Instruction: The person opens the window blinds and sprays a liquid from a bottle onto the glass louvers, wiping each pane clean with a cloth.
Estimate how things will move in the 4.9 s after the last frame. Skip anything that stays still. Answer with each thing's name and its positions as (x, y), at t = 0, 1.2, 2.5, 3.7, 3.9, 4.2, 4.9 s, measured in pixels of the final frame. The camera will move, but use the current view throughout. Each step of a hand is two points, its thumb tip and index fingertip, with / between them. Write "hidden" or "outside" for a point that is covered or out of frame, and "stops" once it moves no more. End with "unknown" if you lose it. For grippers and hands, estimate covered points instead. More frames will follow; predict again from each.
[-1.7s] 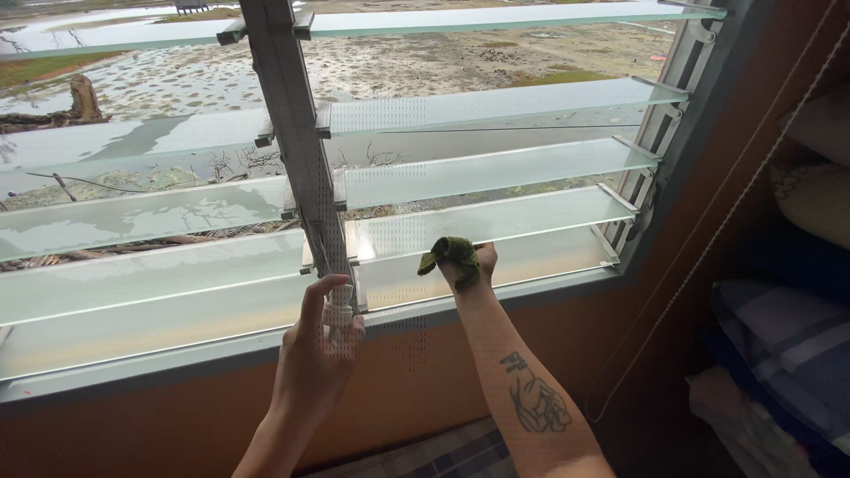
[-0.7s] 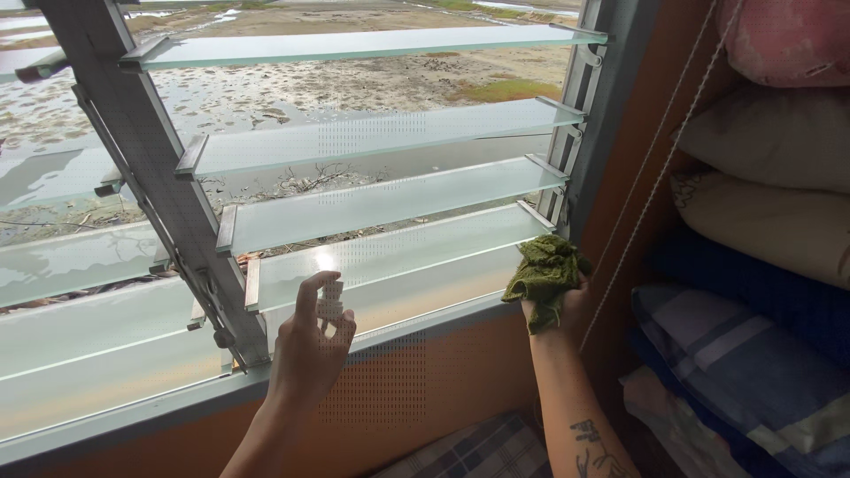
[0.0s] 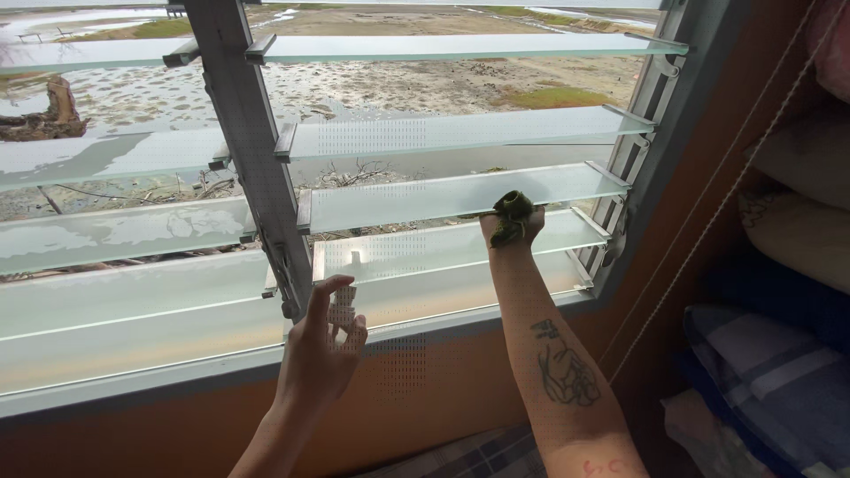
green cloth: (510, 216) (364, 183) (623, 159) (682, 109) (668, 89) (572, 64) (333, 71)
small clear spray bottle with white nozzle: (341, 312) (205, 326) (363, 252) (363, 175) (336, 187) (274, 184) (136, 222)
left hand: (360, 320)/(345, 280) (231, 335)/(212, 286) (384, 264)/(367, 216) (388, 191)/(365, 134) (363, 201)/(338, 143) (306, 203)/(279, 144) (178, 235)/(126, 173)
right hand: (535, 196)/(521, 186) (390, 156)/(370, 149) (660, 131)/(639, 101) (751, 72)/(716, 50) (723, 51)/(704, 15) (613, 33)/(590, 5) (370, 64)/(361, 48)

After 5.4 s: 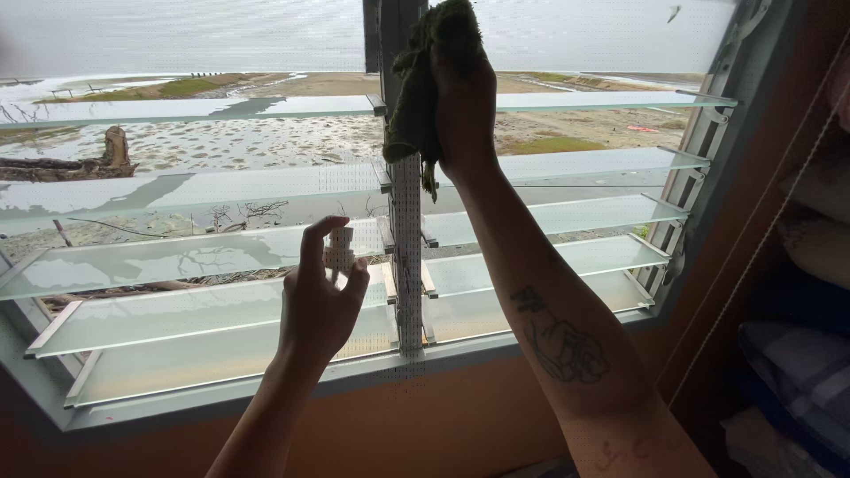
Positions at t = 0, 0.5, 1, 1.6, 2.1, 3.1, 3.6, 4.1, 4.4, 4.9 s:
green cloth: (425, 82) (372, 179) (398, 240) (328, 405) (404, 382) (575, 340) (597, 337) (491, 364) (465, 381) (356, 391)
small clear spray bottle with white nozzle: (339, 255) (299, 264) (305, 290) (271, 341) (371, 321) (491, 346) (497, 341) (443, 350) (418, 356) (315, 391)
left hand: (362, 263)/(340, 222) (324, 273)/(300, 230) (329, 299)/(307, 257) (297, 344)/(276, 304) (387, 330)/(373, 294) (504, 351)/(493, 322) (510, 345)/(498, 318) (459, 351)/(444, 325) (432, 356)/(416, 330) (333, 388)/(312, 359)
right hand: (435, 63)/(429, 46) (382, 183)/(380, 159) (416, 251)/(412, 221) (289, 443)/(276, 423) (418, 414)/(404, 389) (592, 349)/(580, 330) (610, 341)/(601, 322) (505, 378)/(495, 353) (440, 405)/(432, 365) (360, 428)/(355, 391)

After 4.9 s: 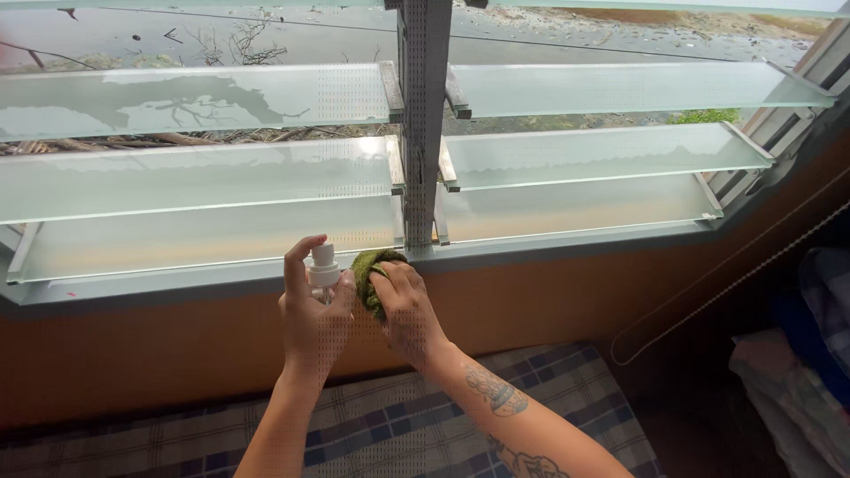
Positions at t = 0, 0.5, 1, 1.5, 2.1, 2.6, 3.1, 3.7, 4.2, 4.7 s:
green cloth: (373, 274) (274, 298) (89, 327) (118, 308) (362, 292) (455, 279) (607, 263) (677, 243) (696, 240) (705, 253)
small clear spray bottle with white nozzle: (324, 275) (127, 339) outside (37, 367) (306, 302) (343, 294) (415, 296) (666, 278) (680, 287) (636, 278)
left hand: (346, 273)/(320, 238) (163, 329)/(115, 296) outside (80, 358)/(26, 327) (329, 303)/(307, 263) (369, 297)/(349, 256) (437, 305)/(425, 263) (686, 282)/(668, 245) (697, 287)/(683, 250) (658, 286)/(644, 243)
right hand: (377, 312)/(373, 274) (210, 339)/(197, 288) outside (152, 339)/(122, 308) (374, 311)/(364, 287) (462, 304)/(456, 277) (623, 270)/(615, 244) (688, 251)/(690, 235) (705, 254)/(709, 238) (727, 252)/(723, 238)

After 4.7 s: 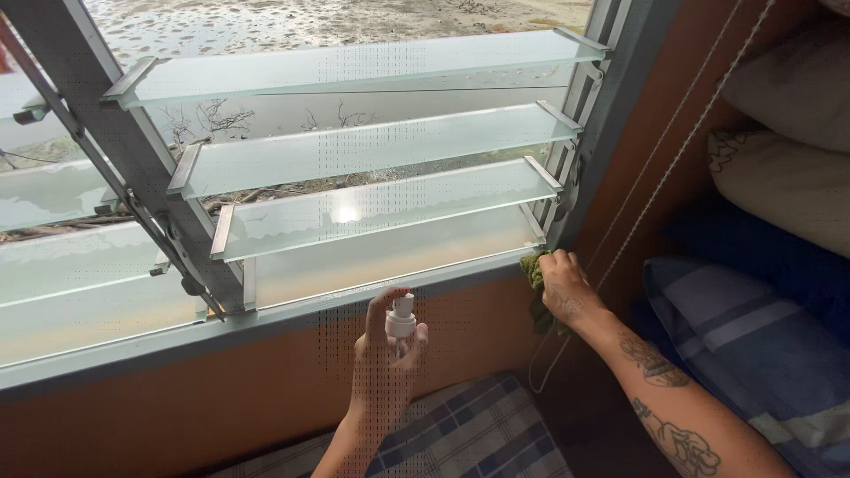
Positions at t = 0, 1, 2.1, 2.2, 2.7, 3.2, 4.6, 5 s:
green cloth: (534, 281) (537, 247) (537, 234) (527, 252) (517, 255) (533, 245) (535, 242) (581, 297)
small clear spray bottle with white nozzle: (400, 324) (400, 327) (418, 324) (416, 324) (419, 321) (381, 331) (282, 399) (224, 436)
left hand: (424, 329)/(404, 289) (423, 330)/(405, 291) (440, 329)/(421, 294) (440, 329)/(421, 292) (441, 323)/(424, 287) (408, 332)/(386, 295) (309, 393)/(280, 353) (252, 425)/(214, 388)
right hand: (551, 278)/(546, 266) (542, 264)/(545, 233) (533, 257)/(542, 224) (532, 260)/(539, 229) (523, 260)/(532, 227) (535, 250)/(546, 221) (560, 214)/(568, 177) (600, 259)/(594, 264)

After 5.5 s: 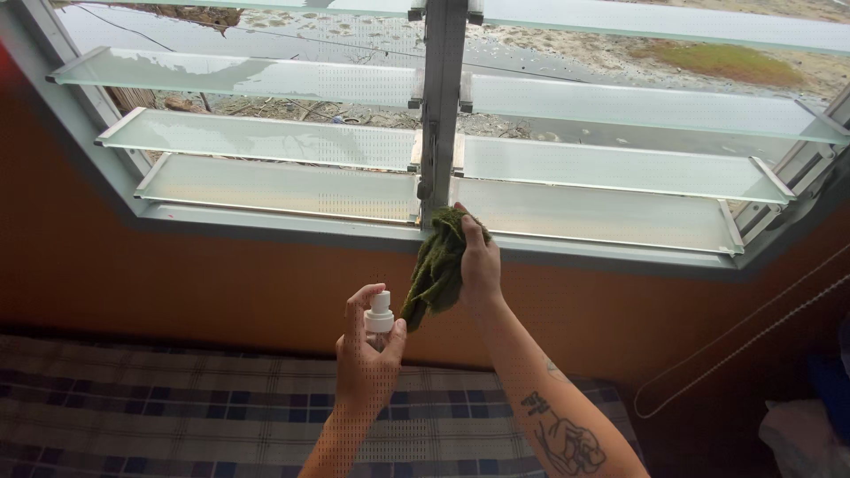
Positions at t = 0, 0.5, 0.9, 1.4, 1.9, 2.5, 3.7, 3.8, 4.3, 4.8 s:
green cloth: (437, 267) (407, 237) (408, 217) (414, 205) (416, 211) (416, 214) (392, 249) (394, 250) (400, 251) (402, 228)
small clear spray bottle with white nozzle: (380, 321) (323, 333) (304, 337) (319, 324) (323, 316) (330, 315) (323, 317) (316, 317) stops
set of frosted glass louvers: (246, 76) (246, 76) (246, 76) (246, 76) (246, 76) (246, 76) (224, 71) (219, 67) (201, 68) (194, 67)
metal louver lever with round knob: (424, 187) hidden hidden hidden hidden hidden (399, 188) (400, 183) (389, 172) (385, 174)
left hand: (400, 321)/(380, 284) (343, 332)/(324, 298) (326, 337)/(306, 304) (339, 324)/(320, 292) (341, 319)/(324, 285) (351, 315)/(335, 283) (343, 318)/(326, 283) (339, 317)/(321, 280) (336, 322)/(320, 285) (333, 325)/(317, 290)
right hand: (473, 217)/(455, 208) (447, 210)/(419, 203) (405, 218)/(409, 194) (405, 224)/(414, 207) (405, 236)/(414, 216) (409, 227)/(418, 210) (404, 193)/(396, 199) (409, 190)/(402, 198) (404, 196)/(402, 187) (419, 213)/(411, 176)

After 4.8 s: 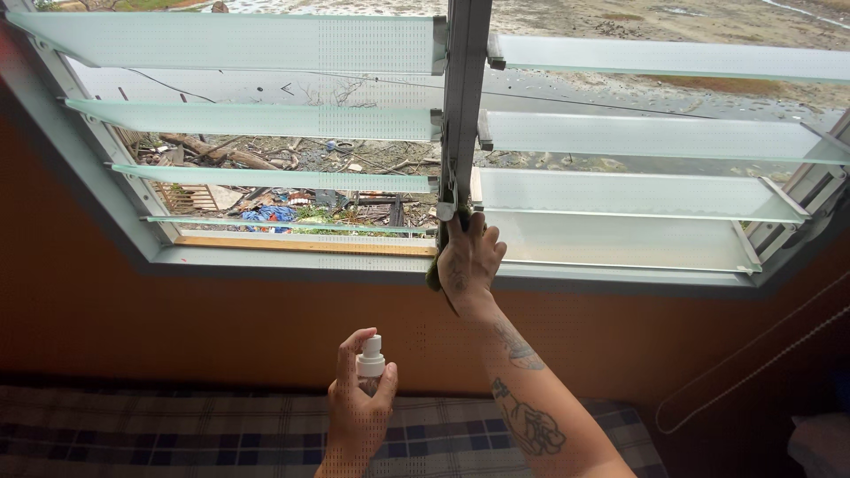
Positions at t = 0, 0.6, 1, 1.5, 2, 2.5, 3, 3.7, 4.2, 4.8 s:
green cloth: (442, 259) (443, 255) (447, 241) (442, 272) (445, 169) (448, 266) (439, 278) (462, 289) (587, 335) outside
small clear spray bottle with white nozzle: (371, 365) (397, 328) (379, 350) (393, 348) (376, 341) (390, 341) (399, 338) (400, 340) (437, 313) (636, 379)
set of frosted glass louvers: (259, 121) (259, 121) (259, 121) (259, 121) (252, 114) (248, 112) (256, 106) (281, 122) stops
left hand: (390, 367)/(370, 331) (418, 331)/(399, 294) (400, 348)/(382, 313) (413, 348)/(395, 312) (398, 341)/(379, 305) (409, 345)/(390, 307) (419, 340)/(398, 303) (422, 342)/(403, 304) (461, 319)/(444, 277) (667, 394)/(651, 340)
right hand: (459, 243)/(449, 207) (462, 237)/(448, 213) (443, 233)/(456, 199) (454, 257)/(455, 228) (455, 197)/(438, 177) (466, 269)/(454, 255) (458, 263)/(444, 234) (483, 280)/(481, 249) (619, 328)/(626, 284) outside

